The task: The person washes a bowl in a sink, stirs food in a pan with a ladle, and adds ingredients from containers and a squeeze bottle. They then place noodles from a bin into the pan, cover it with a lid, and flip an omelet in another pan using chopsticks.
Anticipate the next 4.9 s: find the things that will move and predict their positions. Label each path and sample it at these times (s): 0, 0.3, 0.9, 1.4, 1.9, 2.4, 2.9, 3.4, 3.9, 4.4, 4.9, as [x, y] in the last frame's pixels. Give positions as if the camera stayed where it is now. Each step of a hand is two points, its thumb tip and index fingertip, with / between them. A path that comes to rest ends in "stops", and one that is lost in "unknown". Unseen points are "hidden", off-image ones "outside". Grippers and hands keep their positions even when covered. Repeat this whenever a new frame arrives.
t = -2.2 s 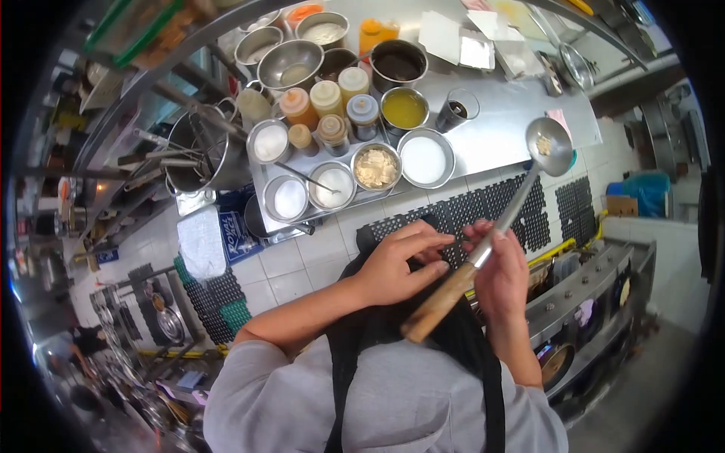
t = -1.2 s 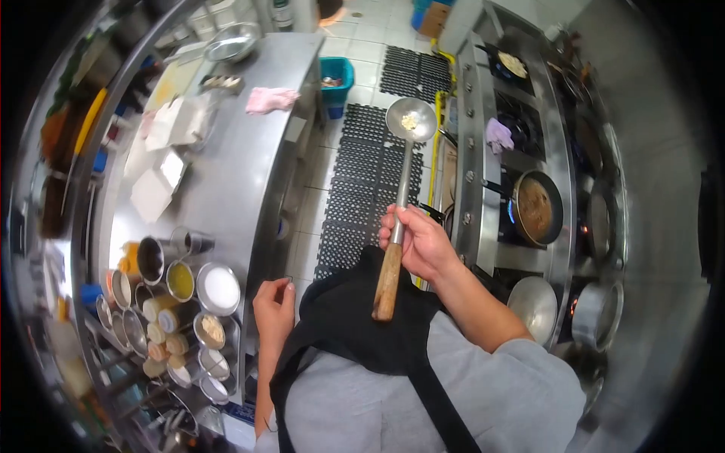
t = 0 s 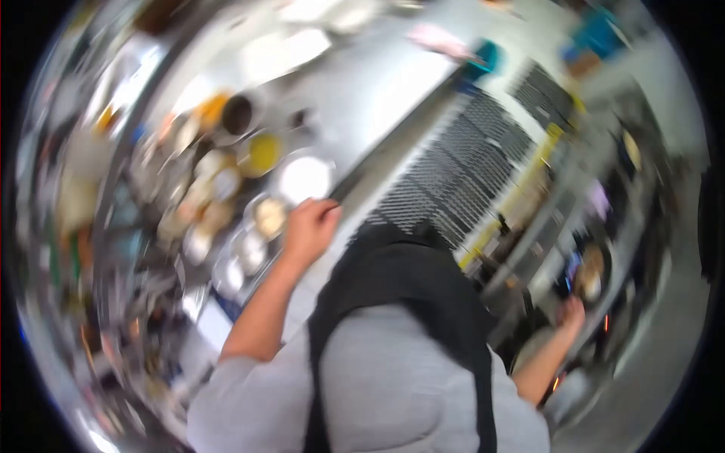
steel ladle with wooden handle: [583, 304] [575, 306] [582, 310] [587, 314] [587, 303] [607, 297] [596, 286] [615, 284] [611, 289] [596, 302] [605, 281]
sauce squeeze bottle with grey-blue cap: [225, 183] [225, 183] [225, 183] [213, 183] [463, 86] [624, 201] [622, 216] [616, 257] [615, 253] [630, 239] [618, 204]
left hand: [333, 211]/[331, 207] [240, 222]/[230, 217] [219, 206]/[200, 198] [232, 189]/[203, 175] [480, 102]/[475, 50] [621, 207]/[632, 198] [619, 222]/[628, 217] [615, 249]/[622, 256] [614, 247]/[621, 253] [626, 247]/[635, 241] [614, 213]/[625, 205]
right hand: [574, 298]/[572, 296] [579, 317]/[576, 315] [580, 294]/[577, 295] [582, 318]/[576, 320] [575, 304]/[569, 304] [601, 301]/[597, 299] [583, 278]/[583, 285] [610, 285]/[604, 279] [606, 291]/[600, 283] [588, 296]/[582, 301] [601, 286]/[598, 277]

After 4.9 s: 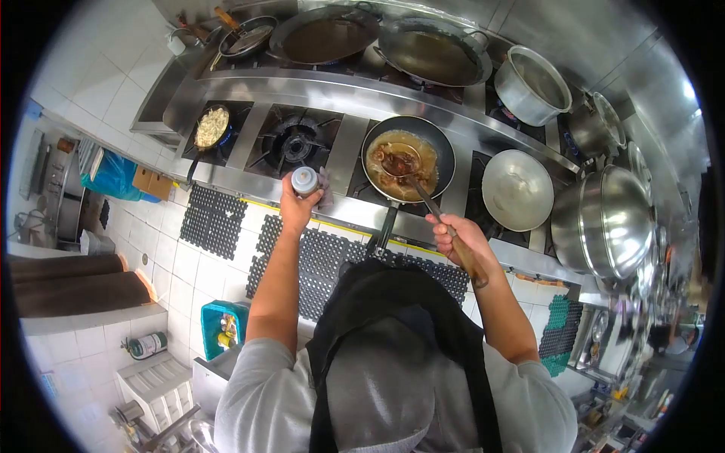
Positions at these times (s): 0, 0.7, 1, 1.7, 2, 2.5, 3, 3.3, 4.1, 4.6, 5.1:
steel ladle with wooden handle: [431, 204] [454, 195] [451, 200] [448, 211] [456, 209] [446, 214] [451, 208] [448, 205] hidden hidden [470, 209]
sauce squeeze bottle with grey-blue cap: [305, 183] [302, 184] [302, 185] [320, 167] [360, 156] [382, 166] [354, 173] [320, 293] outside outside outside
left hand: [322, 191]/[300, 173] [319, 195]/[301, 175] [320, 194]/[302, 175] [333, 181]/[318, 159] [363, 175]/[356, 146] [376, 186]/[376, 158] [380, 190]/[354, 159] [354, 294]/[311, 284] outside outside outside
right hand: [443, 218]/[432, 223] [457, 223]/[457, 232] [453, 226]/[459, 222] [450, 238]/[449, 246] [461, 244]/[464, 239] [455, 241]/[443, 239] [452, 232]/[456, 231] [457, 211]/[446, 215] [474, 224]/[480, 225] [495, 268]/[499, 266] [468, 203]/[467, 206]

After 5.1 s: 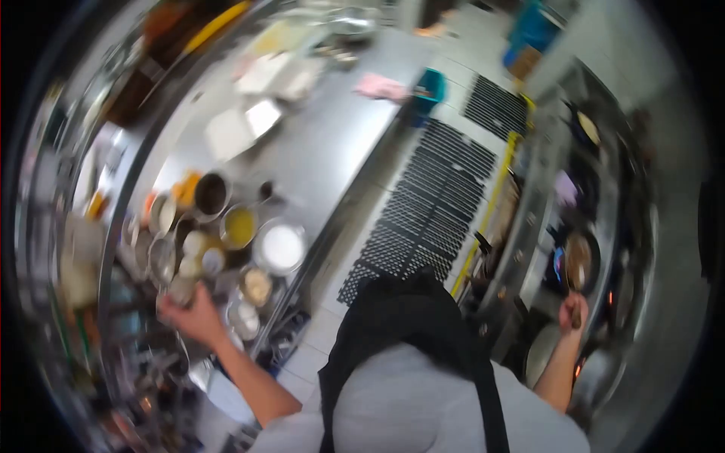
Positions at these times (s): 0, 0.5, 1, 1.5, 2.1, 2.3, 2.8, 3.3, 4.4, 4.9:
steel ladle with wooden handle: [574, 297] [581, 310] [595, 289] [601, 274] [582, 291] [589, 276] [595, 287] [580, 292] [582, 290] [567, 291]
sauce squeeze bottle with tan cap: [181, 293] [507, 160] [598, 239] [597, 233] [612, 213] [604, 205] [596, 203] [583, 200] [238, 227] [200, 289]
left hand: [196, 283]/[168, 292] [508, 177]/[508, 139] [591, 239]/[602, 237] [593, 229]/[601, 233] [611, 224]/[616, 209] [603, 215]/[608, 199] [595, 213]/[600, 197] [583, 211]/[587, 194] [262, 229]/[226, 217] [215, 287]/[191, 283]
right hand: [580, 295]/[578, 294] [571, 316]/[567, 318] [587, 297]/[583, 292] [596, 279]/[591, 273] [571, 292]/[570, 297] [584, 280]/[579, 277] [586, 288]/[582, 290] [570, 297]/[569, 301] [559, 301]/[561, 303] [550, 294]/[553, 295]

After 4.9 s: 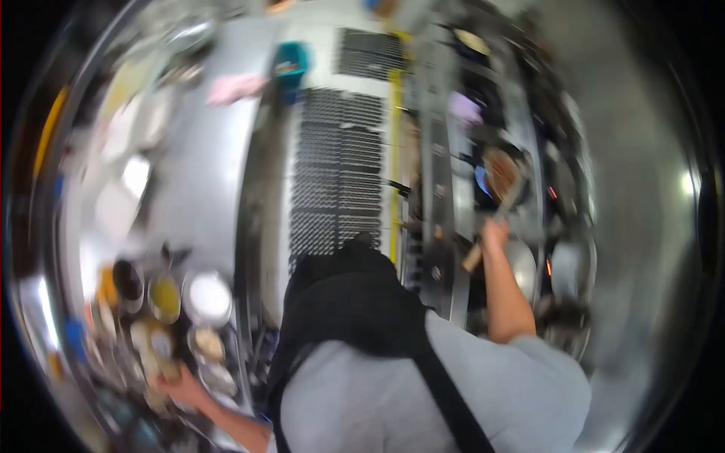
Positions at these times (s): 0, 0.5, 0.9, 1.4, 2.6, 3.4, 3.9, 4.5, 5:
steel ladle with wooden handle: [505, 208] [523, 252] [506, 285] [500, 269] hidden hidden hidden hidden hidden
left hand: [179, 363]/[159, 372] [174, 257]/[164, 257] [461, 171]/[454, 165] [477, 169]/[466, 170] [281, 118]/[271, 120] [294, 122]/[295, 132] stops
right hand: [489, 218]/[493, 217] [508, 254]/[505, 259] [490, 289]/[488, 289] [502, 274]/[515, 275] [303, 119]/[297, 125] [315, 97]/[314, 98] [302, 116]/[303, 115] stops

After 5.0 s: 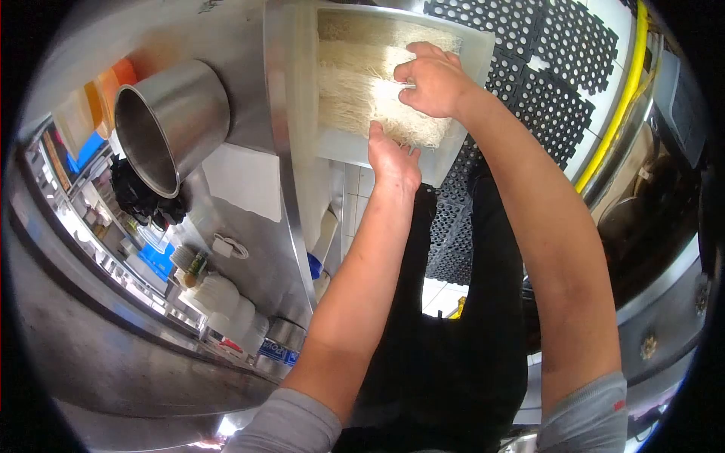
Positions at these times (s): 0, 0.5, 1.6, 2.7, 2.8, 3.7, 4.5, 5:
translucent plastic noodle bin: [401, 93] [401, 93] [401, 93] [398, 98] [357, 75] hidden hidden hidden
bundle of dried white noodles: [379, 100] [376, 102] [511, 336] outside hidden hidden hidden hidden
left hand: [373, 121]/[387, 124] [368, 119]/[388, 113] [499, 362]/[411, 288] [311, 97]/[307, 111] [310, 93]/[308, 111] [452, 341]/[508, 270] unknown
right hand: [409, 96]/[402, 80] [407, 111]/[396, 90] [522, 395]/[557, 357] outside/[613, 423] outside/[613, 437] outside/[594, 452] outside outside

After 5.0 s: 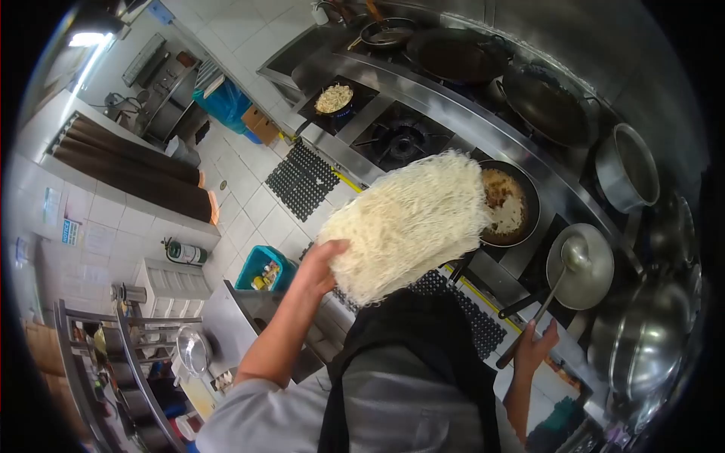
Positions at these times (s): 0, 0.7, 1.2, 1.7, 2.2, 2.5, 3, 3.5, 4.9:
bundle of dried white noodles: [406, 226] [234, 212] [187, 163] [196, 121] [203, 95] [205, 92] [214, 86] [209, 89] [263, 98]
small black frying pan: [334, 101] [334, 101] [330, 100] [316, 50] [294, 42] [295, 51] outside [283, 50] [320, 92]
round vegetable omelet: [334, 99] [334, 99] [330, 98] [316, 50] [294, 41] [295, 50] outside [283, 49] [321, 91]
left hand: [341, 245]/[351, 231] [210, 246]/[221, 237] [170, 186]/[178, 182] [179, 137]/[186, 135] [182, 106]/[191, 107] [185, 102]/[194, 104] [193, 97]/[204, 98] [189, 100]/[199, 101] [229, 100]/[244, 101]
right hand: [534, 323]/[554, 320] [300, 190]/[308, 190] [304, 115]/[298, 121] [282, 63]/[279, 70] [275, 52]/[272, 57] [278, 56]/[273, 62] [262, 4]/[264, 10] [269, 59]/[267, 64] [298, 130]/[299, 138]

